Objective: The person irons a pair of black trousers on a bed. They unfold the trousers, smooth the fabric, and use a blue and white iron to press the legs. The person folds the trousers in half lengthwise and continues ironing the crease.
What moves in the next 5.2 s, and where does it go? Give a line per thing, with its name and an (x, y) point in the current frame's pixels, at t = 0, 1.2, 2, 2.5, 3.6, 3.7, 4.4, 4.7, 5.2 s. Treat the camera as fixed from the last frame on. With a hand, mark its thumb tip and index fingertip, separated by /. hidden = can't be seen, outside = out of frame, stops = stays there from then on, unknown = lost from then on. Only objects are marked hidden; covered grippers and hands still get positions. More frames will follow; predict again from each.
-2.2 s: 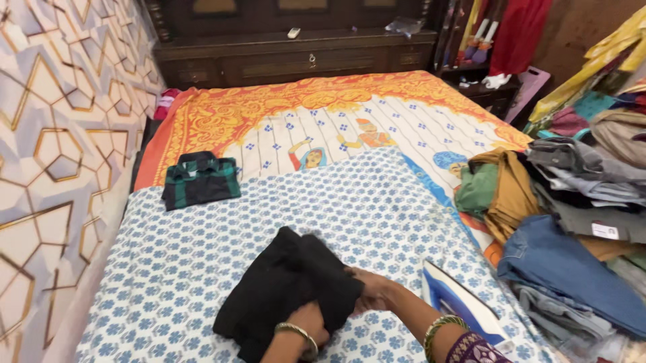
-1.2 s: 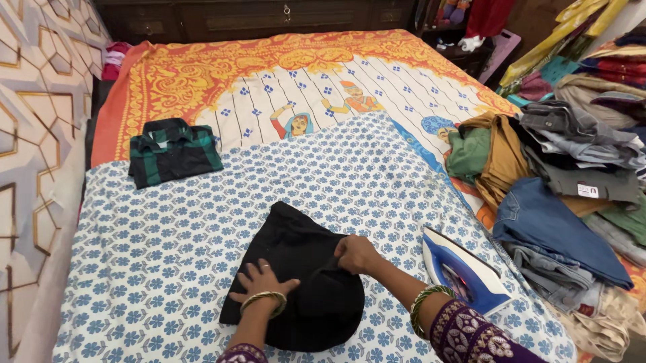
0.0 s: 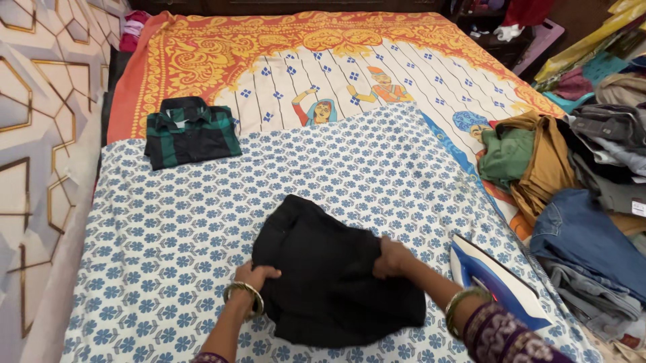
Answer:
black trousers: (331, 277) (272, 256) (300, 243) (304, 248) (298, 241) (306, 238) (377, 203) (373, 203) (369, 205)
left hand: (275, 276)/(268, 265) (233, 288)/(187, 306) (243, 293)/(219, 300) (229, 293)/(204, 291) (329, 259)/(297, 222) (364, 252)/(328, 209) (429, 205)/(403, 192) (403, 222)/(378, 208) (388, 244)/(374, 218)
right hand: (381, 272)/(386, 247) (327, 254)/(327, 235) (280, 288)/(288, 249) (331, 232)/(333, 230) (438, 154)/(426, 141) (446, 153)/(437, 141) (492, 148)/(491, 142) (457, 186)/(455, 179) (457, 202)/(463, 175)

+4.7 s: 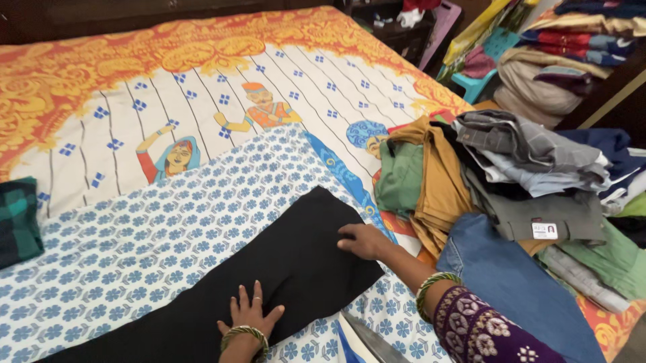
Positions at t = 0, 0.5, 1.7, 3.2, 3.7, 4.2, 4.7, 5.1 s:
black trousers: (237, 290) (231, 296) (215, 300) outside outside outside outside (95, 354)
left hand: (283, 305)/(256, 286) (260, 347)/(249, 305) (175, 333)/(163, 300) outside outside outside outside outside
right hand: (342, 245)/(342, 231) (343, 267)/(349, 225) (335, 171)/(338, 173) (157, 252)/(168, 247) (211, 300)/(206, 297) outside/(107, 360) (93, 323)/(101, 325) (30, 288)/(34, 242)

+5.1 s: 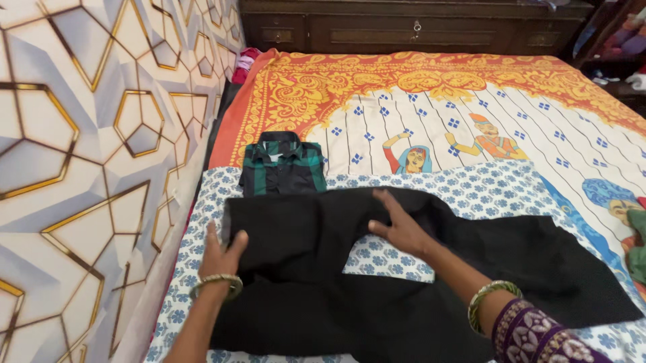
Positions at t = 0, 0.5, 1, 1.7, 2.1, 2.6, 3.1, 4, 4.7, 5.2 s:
black trousers: (404, 292) (399, 294) (395, 276) (407, 283) (407, 273) (400, 314) (399, 318) (391, 332) (391, 359) outside
left hand: (246, 235)/(208, 223) (255, 320)/(234, 304) (259, 285)/(228, 289) (232, 270)/(207, 288) (229, 265)/(195, 273) outside/(211, 359) outside outside outside outside
right hand: (371, 225)/(376, 194) (446, 334)/(436, 301) (402, 294)/(412, 279) (406, 336)/(409, 301) (443, 273)/(439, 274) (465, 360)/(466, 348) outside/(431, 343) outside outside outside

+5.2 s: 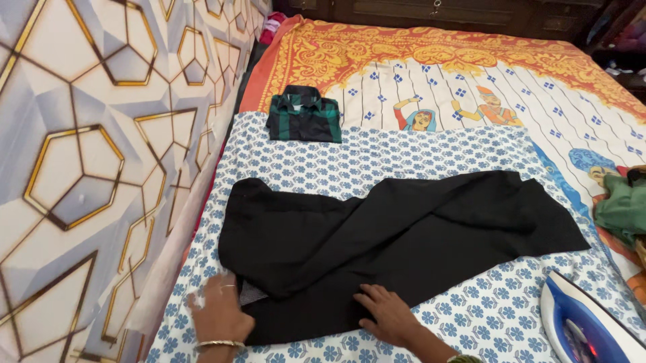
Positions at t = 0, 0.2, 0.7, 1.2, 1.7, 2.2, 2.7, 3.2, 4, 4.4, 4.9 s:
black trousers: (384, 252) (384, 251) (368, 260) (366, 241) (385, 238) (397, 234) (402, 235) (405, 251) (374, 267) stops
left hand: (242, 310)/(234, 279) (313, 331)/(313, 299) (342, 311)/(334, 297) (423, 240)/(416, 217) (484, 269)/(478, 253) (511, 278)/(507, 273) (486, 230)/(486, 210) (356, 152)/(346, 147) (365, 229)/(355, 222) (337, 219)/(326, 193) (273, 225)/(264, 227)
right hand: (362, 325)/(355, 298) (350, 345)/(347, 320) (373, 316)/(375, 285) (498, 236)/(500, 229) (548, 243)/(580, 221) (580, 217)/(593, 213) (550, 236)/(558, 221) (503, 214)/(509, 201) (447, 228)/(437, 206) (439, 224)/(445, 206) (379, 238)/(382, 223)

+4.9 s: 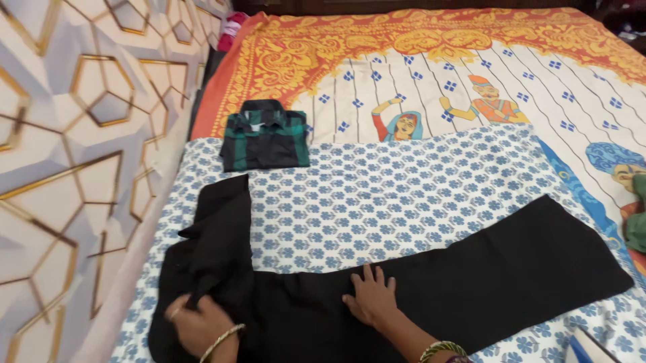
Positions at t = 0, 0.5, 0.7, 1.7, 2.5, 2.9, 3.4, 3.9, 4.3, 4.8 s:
black trousers: (353, 308) (342, 313) (336, 319) (318, 332) (305, 318) (304, 325) (343, 330) stops
blue and white iron: (593, 349) (593, 349) (593, 349) (593, 349) (593, 349) (593, 349) (593, 349) outside outside outside
left hand: (202, 297)/(191, 301) (180, 321)/(168, 301) (239, 291)/(233, 264) (198, 278)/(198, 265) (300, 358)/(275, 317) (318, 344)/(302, 308) outside/(402, 338) outside outside outside
right hand: (343, 299)/(348, 274) (267, 344)/(258, 325) (282, 323)/(277, 309) (329, 320)/(340, 285) (352, 329)/(366, 294) (307, 346)/(314, 311) outside/(457, 340) outside outside outside

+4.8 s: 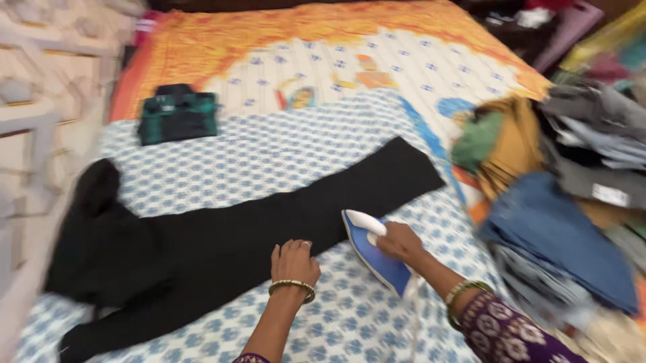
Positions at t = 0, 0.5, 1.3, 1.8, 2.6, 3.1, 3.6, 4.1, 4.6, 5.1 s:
black trousers: (232, 242) (232, 242) (232, 242) (234, 229) (226, 237) (219, 233) (219, 231) (198, 225) stops
blue and white iron: (378, 250) (228, 262) (201, 293) (200, 286) (157, 313) (158, 310) (196, 293) (258, 262) (274, 257) (268, 237)
left hand: (309, 257)/(307, 243) (158, 289)/(149, 280) (135, 332)/(91, 325) (119, 333)/(107, 334) (109, 347)/(97, 358) (106, 345)/(94, 358) (103, 348)/(88, 357) (173, 297)/(154, 268) (198, 310)/(198, 268) (180, 300)/(200, 265)
right hand: (380, 239)/(384, 234) (209, 273)/(224, 251) (175, 310)/(194, 284) (169, 292)/(190, 273) (124, 327)/(146, 301) (125, 327)/(150, 300) (164, 306)/(186, 283) (231, 271)/(246, 252) (248, 253)/(266, 240) (241, 225)/(262, 219)

